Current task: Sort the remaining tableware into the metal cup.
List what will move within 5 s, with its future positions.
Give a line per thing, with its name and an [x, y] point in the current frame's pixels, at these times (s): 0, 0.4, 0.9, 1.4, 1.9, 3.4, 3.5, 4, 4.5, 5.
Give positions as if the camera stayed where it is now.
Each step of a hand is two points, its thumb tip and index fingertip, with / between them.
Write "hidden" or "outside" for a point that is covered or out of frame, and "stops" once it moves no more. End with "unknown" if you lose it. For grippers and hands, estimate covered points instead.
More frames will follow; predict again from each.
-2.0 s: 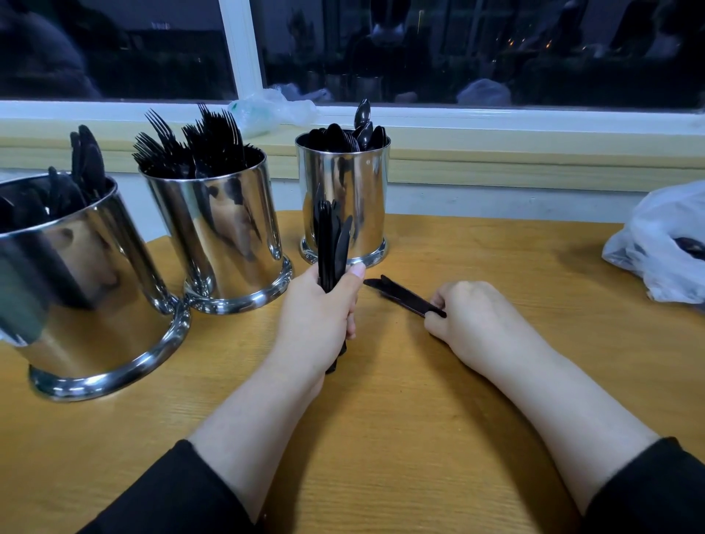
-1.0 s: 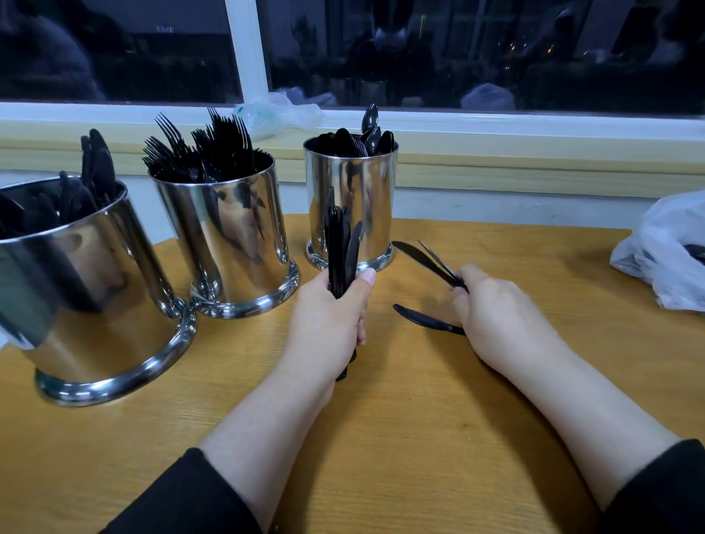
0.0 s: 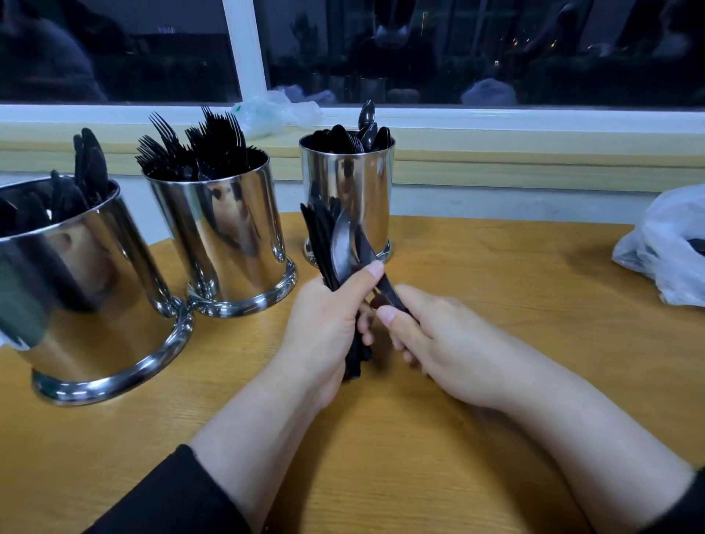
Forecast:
bundle of black plastic knives: [336, 264] [323, 262] [325, 264] [343, 267] [361, 284] [294, 246] [230, 195] outside outside outside
pair of black plastic knives: [380, 281] [369, 306] hidden hidden hidden hidden hidden hidden hidden hidden
black plastic knife: [422, 317] [419, 317] [419, 291] hidden hidden hidden hidden hidden hidden hidden
left hand: [378, 267]/[375, 295] [346, 253]/[362, 279] [343, 257]/[353, 280] [387, 265]/[381, 285] [402, 289]/[399, 310] [270, 336]/[269, 307] [159, 303]/[178, 273] outside outside outside
right hand: [380, 308]/[392, 337] [427, 311]/[431, 303] [425, 299]/[428, 296] [382, 290]/[372, 310] [401, 267]/[392, 241] [262, 165]/[290, 227] [168, 76]/[248, 170] outside outside outside/[2, 84]

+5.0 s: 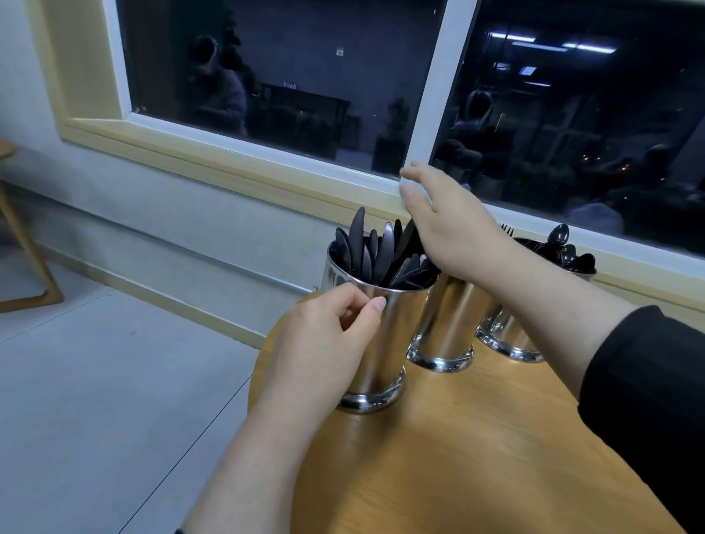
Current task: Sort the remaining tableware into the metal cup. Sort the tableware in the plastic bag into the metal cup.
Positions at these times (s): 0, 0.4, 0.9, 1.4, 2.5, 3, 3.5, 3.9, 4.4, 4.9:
white plastic bag of cutlery: outside outside outside outside outside [696, 462] outside outside outside outside
left hand: [377, 296]/[366, 321] [399, 299]/[389, 335] [653, 432]/[668, 437] outside [637, 424]/[667, 408] [656, 473]/[655, 401] [626, 398]/[624, 375] [646, 406]/[645, 381] [653, 379]/[631, 378] outside
right hand: [407, 183]/[399, 186] [464, 170]/[434, 169] outside outside outside [640, 459]/[629, 409] [659, 457]/[641, 432] [648, 471]/[638, 434] outside outside

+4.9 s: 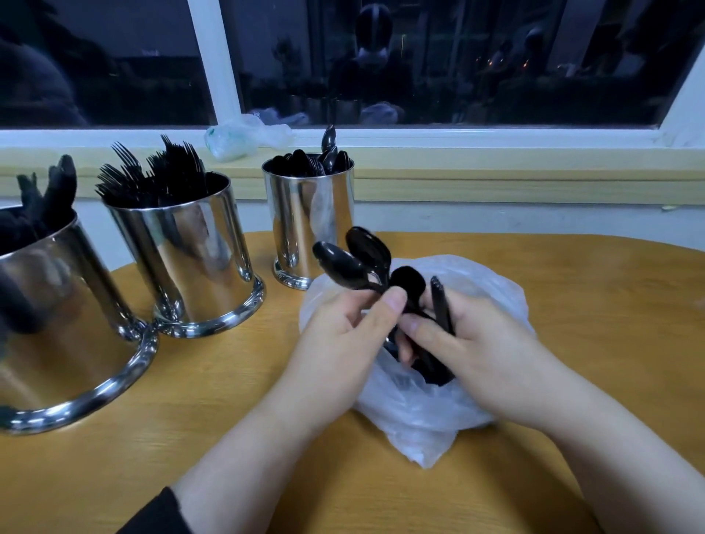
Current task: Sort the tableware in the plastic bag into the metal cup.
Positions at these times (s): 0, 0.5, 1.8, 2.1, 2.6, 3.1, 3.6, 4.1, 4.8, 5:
bunch of black plastic spoons: [394, 292] [357, 299] [336, 283] [347, 292] [315, 285] [294, 273] [287, 268] [268, 244] [340, 270] [334, 266]
left hand: [408, 288]/[415, 327] [357, 284]/[377, 292] [356, 259]/[379, 305] [374, 266]/[402, 300] [330, 246]/[360, 275] [326, 246]/[324, 279] [324, 236]/[313, 287] [312, 238]/[296, 293] [354, 329]/[357, 333] [345, 308]/[328, 317]
right hand: [402, 315]/[409, 345] [414, 293]/[385, 325] [422, 290]/[410, 286] [372, 317]/[365, 306] [381, 339]/[329, 291] [332, 351]/[342, 291] [324, 359]/[369, 373] [344, 359]/[356, 357] [297, 234]/[334, 261] [302, 225]/[323, 252]

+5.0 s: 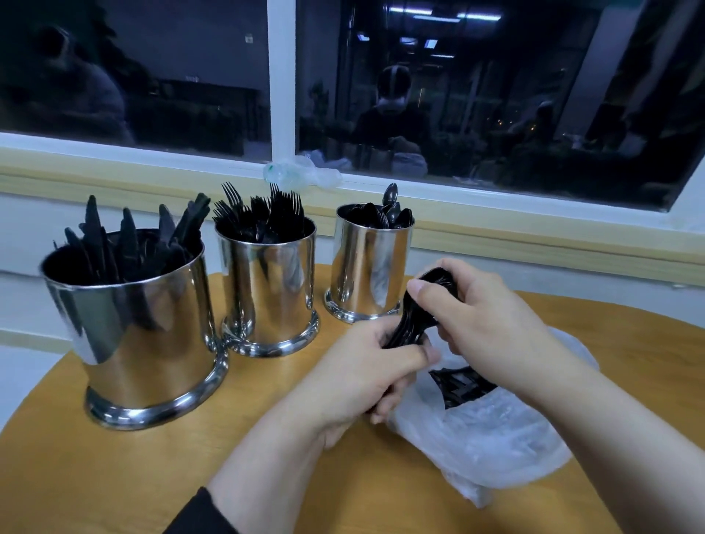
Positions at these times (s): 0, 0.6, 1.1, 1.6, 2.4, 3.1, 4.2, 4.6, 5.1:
white plastic bag of cutlery: [490, 412] [490, 412] [490, 412] [490, 412] [481, 402] [477, 401] [507, 406] [505, 422] [525, 443]
bunch of black plastic spoons: [419, 312] [398, 267] [409, 170] [394, 203] [395, 210] [395, 210] hidden hidden hidden
bunch of black plastic spoons: hidden hidden hidden hidden hidden hidden [512, 370] [547, 361] [524, 355]
black plastic knife: hidden hidden hidden hidden hidden hidden hidden [516, 354] [504, 341]
left hand: [431, 350]/[418, 356] [368, 283]/[376, 303] [334, 266]/[350, 263] [339, 267]/[356, 268] [463, 393]/[461, 377] [466, 434]/[455, 352] [435, 360]/[426, 398] [470, 423]/[454, 372] [470, 403]/[461, 376]
right hand: [411, 278]/[420, 301] [391, 236]/[392, 246] [409, 128]/[419, 141] [389, 169]/[405, 200] [480, 404]/[469, 371] [444, 416]/[437, 378] [523, 383]/[513, 397] [524, 364]/[510, 375] [495, 357]/[475, 359]

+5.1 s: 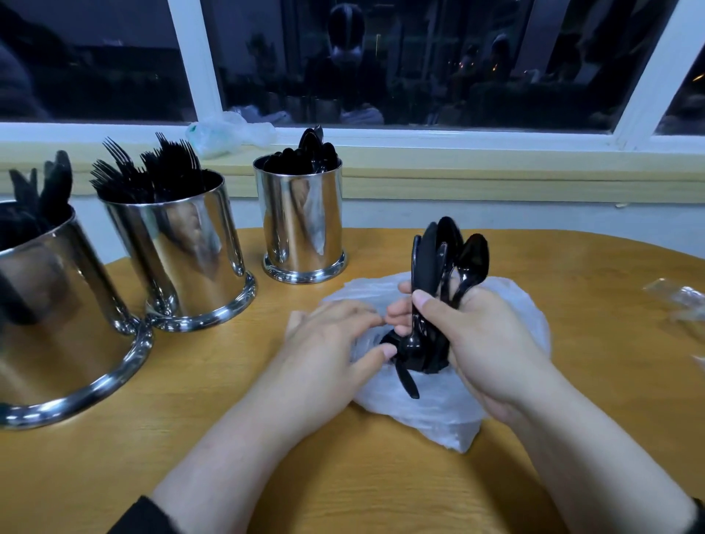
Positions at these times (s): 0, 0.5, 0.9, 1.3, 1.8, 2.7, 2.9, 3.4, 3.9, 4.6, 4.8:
bunch of black plastic spoons: [446, 286] [396, 306] [408, 295] [440, 271] [387, 298] [457, 267] [451, 267] [435, 263] [427, 266] [354, 308] [360, 307]
black plastic knife: [426, 275] [363, 296] [348, 313] [318, 296] [295, 301] [266, 301] [254, 278] [325, 269] [305, 301] [273, 299] [282, 298]
left hand: [393, 343]/[392, 318] [376, 299]/[388, 314] [335, 282]/[357, 295] [295, 265]/[314, 275] [268, 276]/[284, 270] [246, 269]/[259, 264] [256, 253]/[278, 249] [331, 275]/[349, 292] [314, 267]/[337, 282] [262, 268]/[280, 279] [274, 268]/[291, 281]
right hand: [420, 293]/[398, 298] [369, 326]/[365, 356] [386, 312]/[354, 329] [416, 282]/[394, 306] [337, 334]/[368, 352] [411, 281]/[426, 304] [406, 281]/[425, 306] [404, 267]/[378, 286] [394, 281]/[386, 309] [312, 365]/[317, 315] [334, 336]/[325, 323]

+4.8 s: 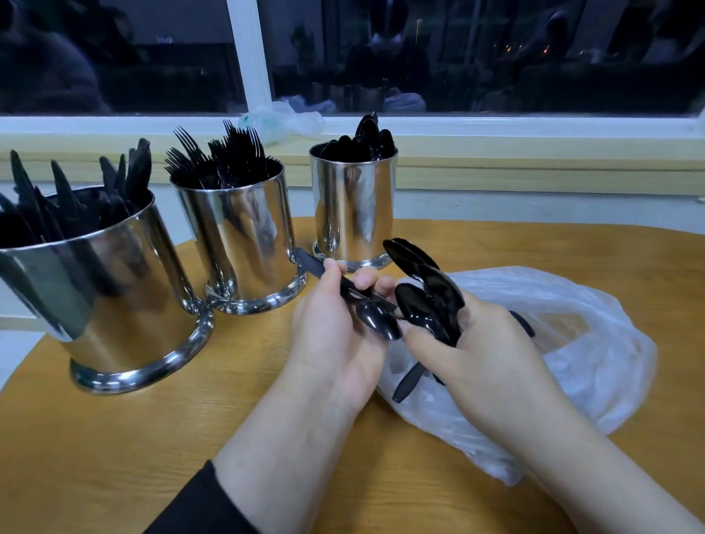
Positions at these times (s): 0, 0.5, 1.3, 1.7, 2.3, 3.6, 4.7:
bunch of black plastic spoons: [430, 297] [427, 304] [533, 260] [516, 264] [480, 278] [445, 268] [456, 266]
black plastic knife: [344, 285] [341, 289] [320, 291] [404, 279] [425, 298] [396, 273] [396, 281]
left hand: [337, 255]/[354, 269] [344, 263]/[365, 278] [308, 260]/[328, 261] [419, 279]/[440, 307] [459, 289]/[448, 330] [414, 269]/[422, 310] [429, 275]/[422, 314]
right hand: [400, 325]/[394, 312] [385, 338]/[385, 304] [468, 264]/[530, 315] [464, 268]/[496, 302] [469, 256]/[425, 284] [474, 233]/[459, 270] [505, 221]/[453, 252]

